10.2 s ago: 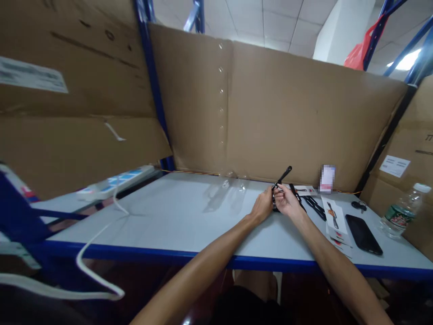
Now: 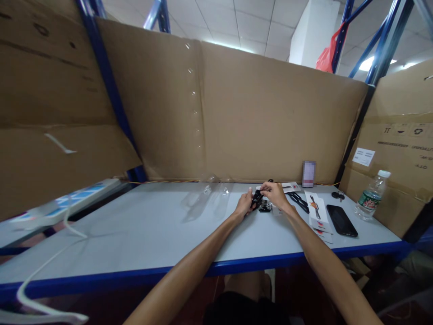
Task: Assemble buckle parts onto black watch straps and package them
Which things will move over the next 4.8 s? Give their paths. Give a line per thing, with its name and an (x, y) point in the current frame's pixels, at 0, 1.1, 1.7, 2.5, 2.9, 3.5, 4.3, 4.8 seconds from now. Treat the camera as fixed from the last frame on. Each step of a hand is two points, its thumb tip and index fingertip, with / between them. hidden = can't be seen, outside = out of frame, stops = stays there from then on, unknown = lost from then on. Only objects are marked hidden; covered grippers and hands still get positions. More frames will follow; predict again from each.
black watch strap: (258, 196) (250, 183) (251, 186) (278, 176) (282, 176) (288, 174) (256, 187) (259, 185)
left hand: (254, 186)/(256, 202) (247, 185)/(249, 192) (252, 192)/(251, 187) (244, 181)/(248, 183) (258, 196)/(256, 202) (257, 196)/(256, 201) (250, 193)/(247, 182) (249, 192)/(248, 182)
right hand: (260, 192)/(258, 191) (274, 186)/(272, 188) (273, 187)/(271, 184) (276, 181)/(275, 189) unknown

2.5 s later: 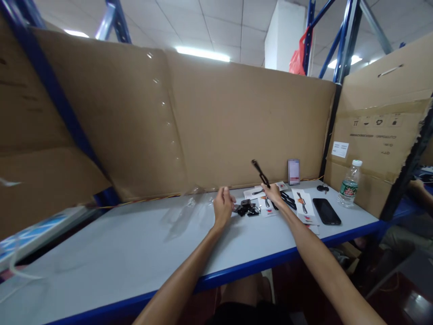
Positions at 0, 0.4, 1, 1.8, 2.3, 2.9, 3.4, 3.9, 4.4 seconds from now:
black watch strap: (263, 178) (267, 176) (273, 174) (242, 192) (245, 189) (246, 188) (246, 187) (256, 181) (253, 194)
left hand: (227, 188)/(233, 188) (245, 200)/(244, 207) (244, 200)/(243, 205) (237, 198)/(233, 188) (235, 198)/(234, 187) (239, 200)/(237, 185) (235, 200)/(231, 182) (232, 201)/(236, 199) (232, 203)/(235, 200)

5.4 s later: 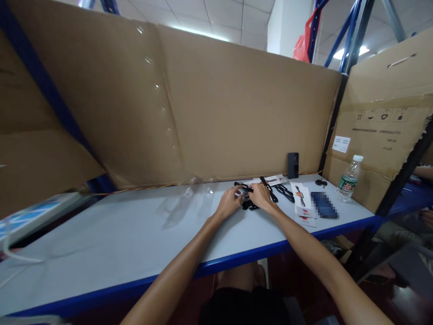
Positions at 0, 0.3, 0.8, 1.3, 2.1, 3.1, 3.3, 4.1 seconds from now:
black watch strap: (244, 188) (237, 189) (229, 201) (226, 203) (226, 203) (227, 199) (232, 195) (229, 192)
left hand: (242, 195)/(245, 188) (232, 190)/(235, 185) (219, 190)/(217, 187) (214, 194)/(208, 189) (209, 197)/(205, 182) (232, 194)/(233, 195) (232, 189)/(235, 190) (232, 188)/(231, 188)
right hand: (251, 192)/(249, 189) (243, 194)/(242, 192) (233, 213)/(229, 209) (242, 194)/(238, 195) (272, 176)/(269, 175) (246, 194)/(252, 192) (250, 193)/(253, 190) (249, 183)/(251, 185)

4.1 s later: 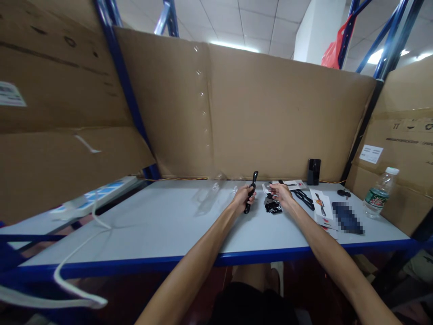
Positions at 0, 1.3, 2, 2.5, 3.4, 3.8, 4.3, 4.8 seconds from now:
black watch strap: (251, 191) (257, 190) (260, 190) (262, 188) (263, 185) (262, 186) (261, 188) (254, 188)
left hand: (254, 188)/(253, 188) (257, 185)/(259, 192) (258, 187)/(262, 194) (267, 190)/(266, 197) (267, 192)/(266, 195) (268, 191)/(265, 196) (265, 192)/(262, 194) (260, 189)/(256, 192)
right hand: (270, 185)/(271, 187) (264, 189)/(269, 189) (265, 188)/(267, 188) (262, 188)/(270, 195) (264, 186)/(268, 191) (263, 187)/(269, 192) (269, 184)/(269, 190) (280, 191)/(278, 192)

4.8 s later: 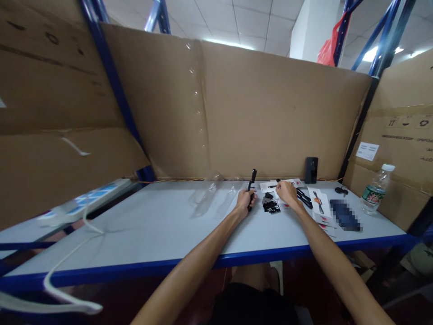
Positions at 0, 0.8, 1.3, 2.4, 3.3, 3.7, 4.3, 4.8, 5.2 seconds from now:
black watch strap: (252, 188) (255, 187) (256, 190) (256, 190) (258, 199) (257, 192) stops
left hand: (257, 189)/(254, 191) (260, 191)/(256, 193) (261, 193)/(257, 195) (259, 194)/(257, 195) (265, 193)/(262, 199) (259, 193)/(258, 196) (261, 193)/(258, 197) stops
right hand: (278, 190)/(276, 191) (274, 197)/(272, 199) (271, 189)/(270, 188) (269, 196)/(271, 196) (266, 187)/(265, 187) (276, 202)/(277, 200) (278, 200)/(277, 200) (265, 190)/(265, 188) (266, 192)/(263, 189)

